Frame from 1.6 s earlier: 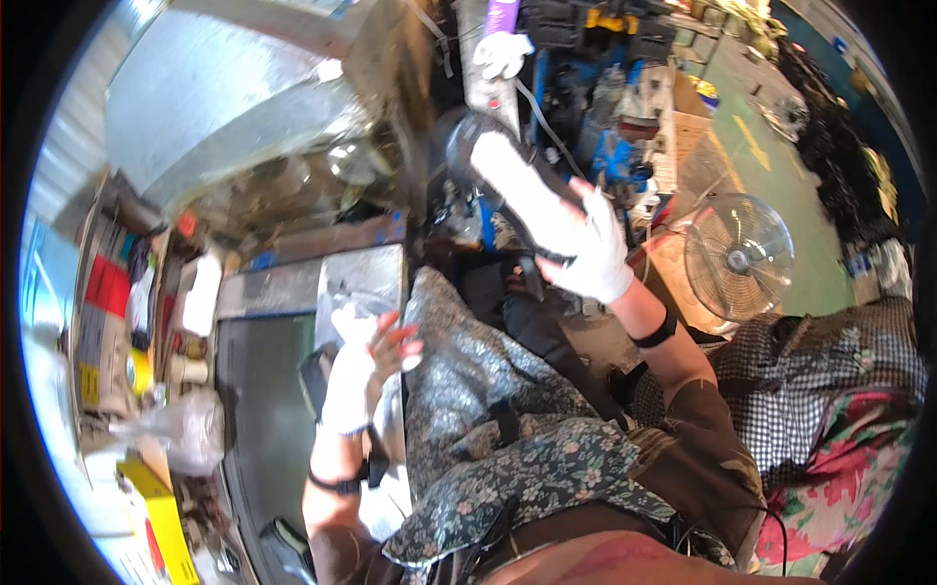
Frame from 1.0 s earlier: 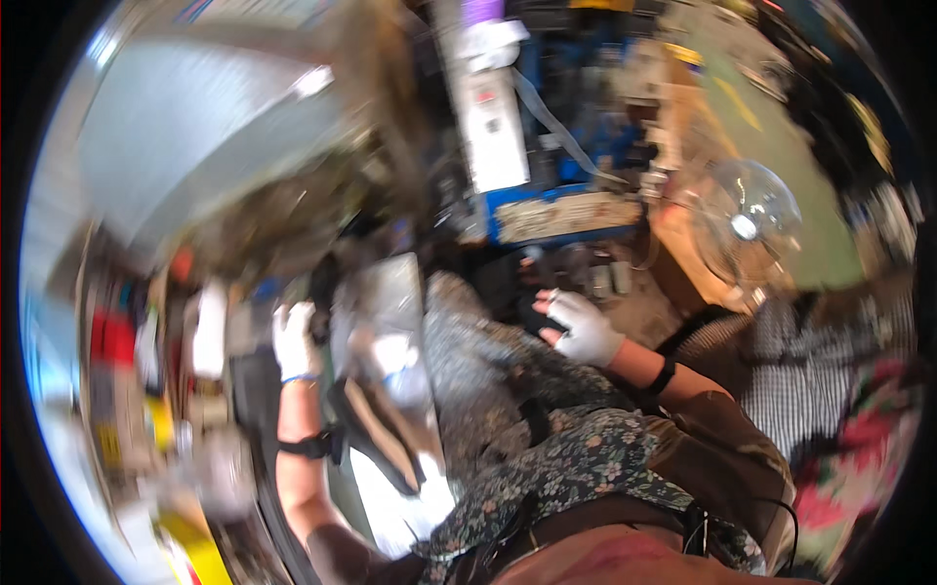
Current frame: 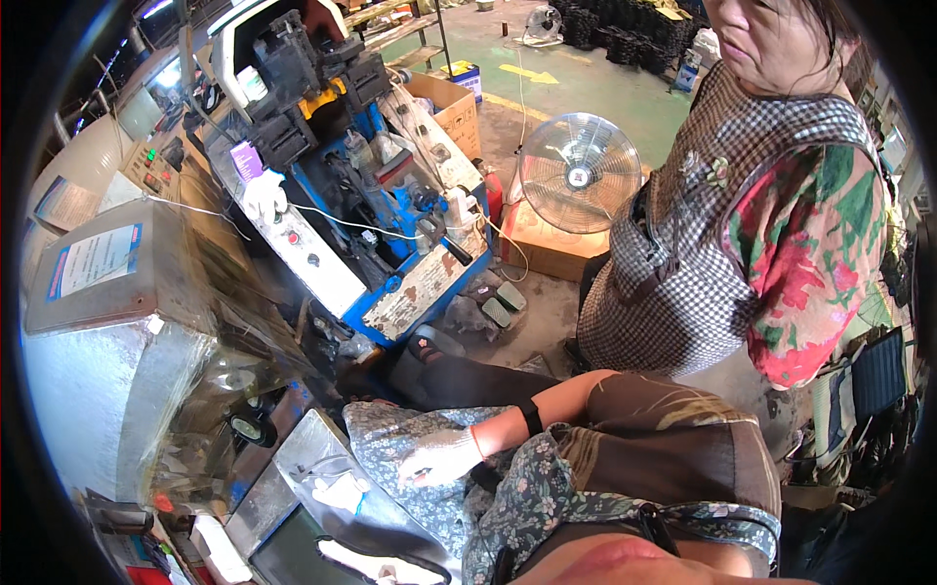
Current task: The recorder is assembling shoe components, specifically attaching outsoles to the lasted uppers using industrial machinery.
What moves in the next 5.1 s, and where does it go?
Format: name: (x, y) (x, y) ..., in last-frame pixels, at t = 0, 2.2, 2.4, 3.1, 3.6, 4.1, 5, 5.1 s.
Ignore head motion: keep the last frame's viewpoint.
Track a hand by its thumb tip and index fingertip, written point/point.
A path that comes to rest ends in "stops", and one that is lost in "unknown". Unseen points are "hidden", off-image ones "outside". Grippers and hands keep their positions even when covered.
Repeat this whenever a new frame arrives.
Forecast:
black shoe on green last: (381, 563) (320, 104) (325, 104) (345, 107) stops
black shoe on green last: outside outside outside outside (421, 510) (417, 476) (415, 492) (416, 488)
left hand: (384, 568)/(368, 559) outside/(414, 583) outside outside (353, 504)/(353, 474) (354, 462)/(352, 444) (390, 472)/(369, 460) (390, 471)/(368, 458)
right hand: (416, 484)/(402, 481) (343, 115)/(320, 93) unknown

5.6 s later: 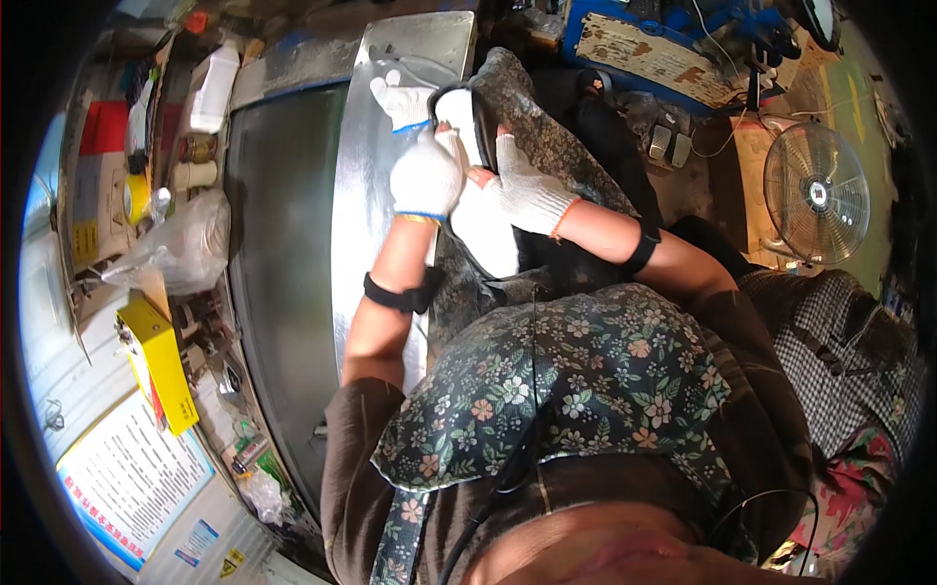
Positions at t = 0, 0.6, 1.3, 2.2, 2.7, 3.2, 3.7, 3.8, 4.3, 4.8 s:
black shoe on green last: (818, 20) (818, 20) (818, 20) hidden (590, 22) (518, 220) (347, 20) (342, 11) stops
black shoe on green last: (476, 183) (480, 182) (492, 182) (389, 194) (386, 207) (373, 187) (381, 200) (378, 207) outside outside
left hand: (450, 134)/(440, 134) (470, 206)/(447, 181) (486, 134)/(461, 146) (427, 266)/(401, 235) (485, 120)/(496, 92) (427, 221)/(390, 190) (393, 201)/(361, 184) (376, 203)/(364, 192) (492, 173)/(485, 121) (464, 208)/(461, 185)
right hand: (474, 173)/(503, 131) (489, 173)/(508, 125) (497, 171)/(521, 128) unknown

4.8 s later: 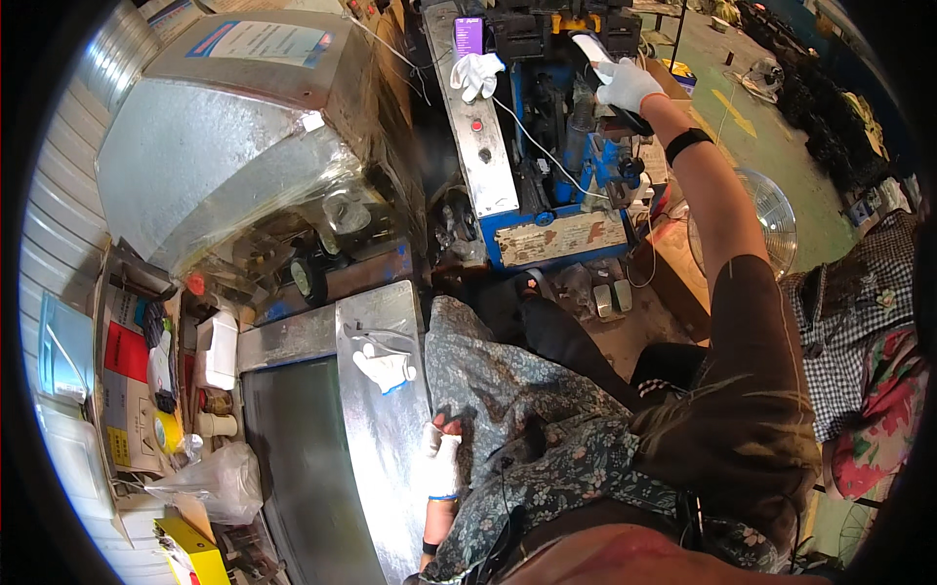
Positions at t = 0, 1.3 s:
left hand: (453, 435)/(444, 417) outside
right hand: (603, 95)/(597, 63) (541, 126)/(524, 109)

